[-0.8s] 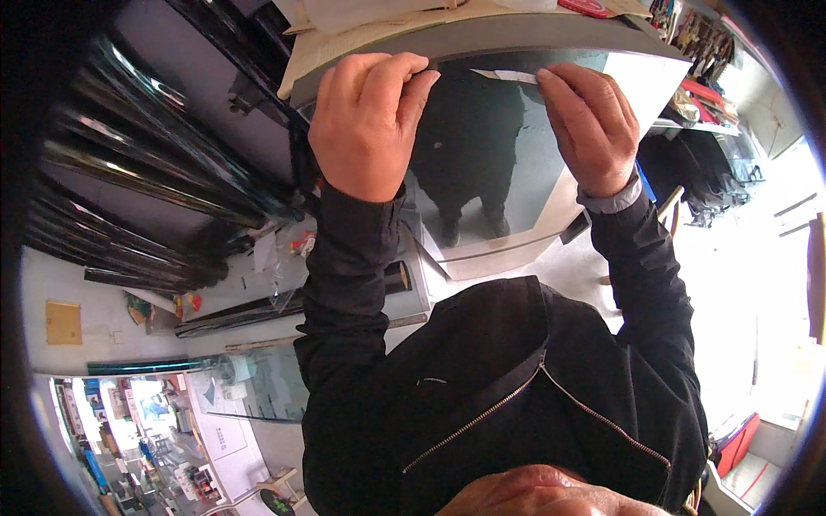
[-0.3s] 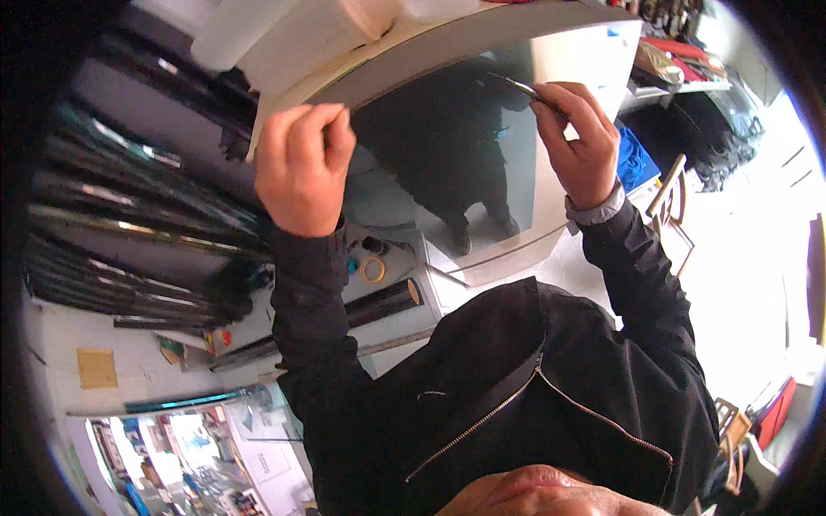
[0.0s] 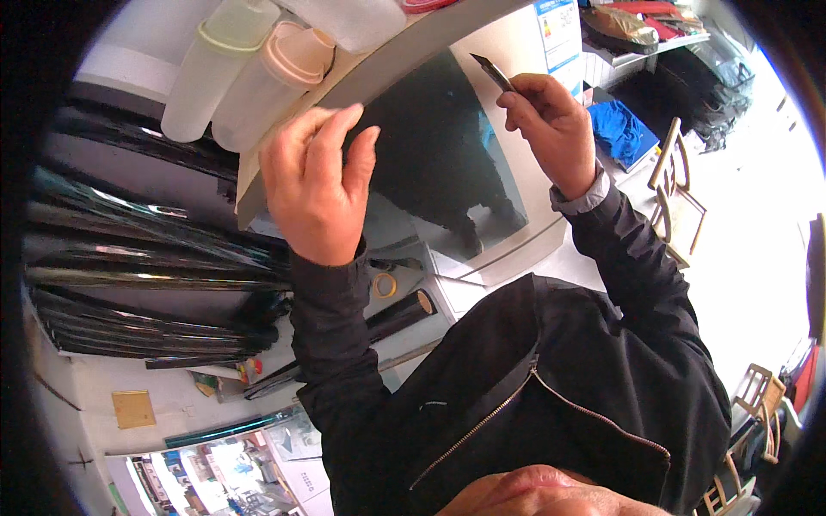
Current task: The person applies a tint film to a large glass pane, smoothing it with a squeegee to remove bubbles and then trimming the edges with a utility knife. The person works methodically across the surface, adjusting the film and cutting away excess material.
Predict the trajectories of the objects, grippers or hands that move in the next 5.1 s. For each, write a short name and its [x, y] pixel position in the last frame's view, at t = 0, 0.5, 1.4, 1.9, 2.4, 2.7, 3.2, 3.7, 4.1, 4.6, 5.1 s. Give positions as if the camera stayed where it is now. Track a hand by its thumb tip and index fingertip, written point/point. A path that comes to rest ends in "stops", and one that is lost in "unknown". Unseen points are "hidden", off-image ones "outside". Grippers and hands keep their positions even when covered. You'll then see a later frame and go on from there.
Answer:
slim metal utility knife: [499, 77] [482, 71] [478, 153] [462, 181] [459, 193] [458, 200] [462, 201] [463, 198] [433, 149] [375, 142] [395, 149]
left hand: [371, 131]/[356, 110] [445, 78]/[430, 50] [314, 175]/[282, 174] [308, 163]/[293, 169] [302, 168]/[290, 168] [312, 166]/[296, 167] [307, 157]/[293, 160] [275, 164]/[257, 171] [325, 199]/[306, 177] [351, 192]/[327, 169] [297, 219]/[281, 199]
right hand: [505, 101]/[505, 87] [497, 93]/[496, 78] [486, 164]/[482, 148] [469, 187]/[463, 172] [469, 199]/[463, 185] [470, 205]/[464, 190] [478, 206]/[471, 193] [478, 204]/[472, 190] [447, 156]/[436, 143] [405, 137]/[383, 133] [423, 144]/[397, 141]

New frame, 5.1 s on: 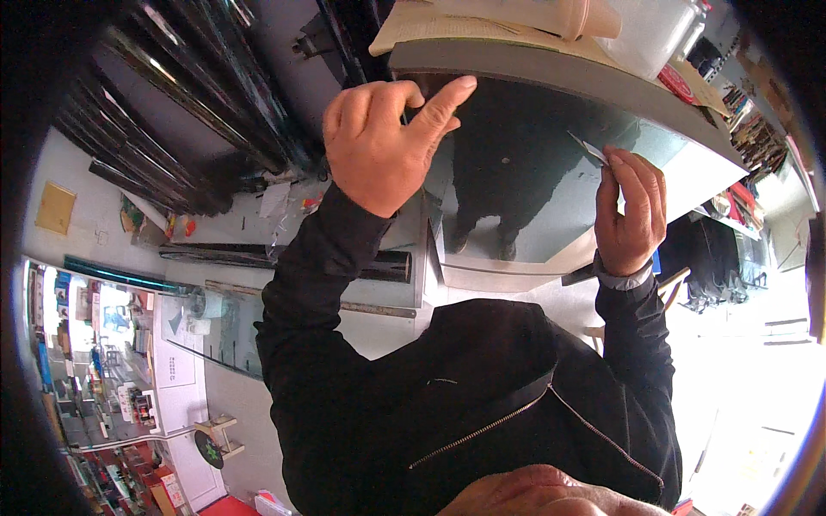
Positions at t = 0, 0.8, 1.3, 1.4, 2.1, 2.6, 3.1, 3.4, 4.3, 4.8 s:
slim metal utility knife: [595, 152] [557, 159] [574, 181] [578, 190] [599, 195] [574, 188] [577, 194] [572, 192] [551, 195] [571, 192]
left hand: [447, 115]/[471, 85] [488, 100]/[403, 36] [416, 94]/[376, 64] [473, 134]/[414, 86] [485, 102]/[384, 68] [375, 77]/[384, 81] [442, 83]/[391, 69] [406, 75]/[394, 74] [408, 79]/[391, 65] [515, 149]/[490, 102]
right hand: [611, 169]/[616, 155] [573, 172]/[579, 160] [588, 194]/[595, 183] [591, 200]/[599, 189] [613, 205]/[621, 193] [589, 197]/[597, 187] [592, 203]/[599, 193] [587, 202]/[595, 191] [568, 205]/[572, 192] [585, 205]/[592, 192]

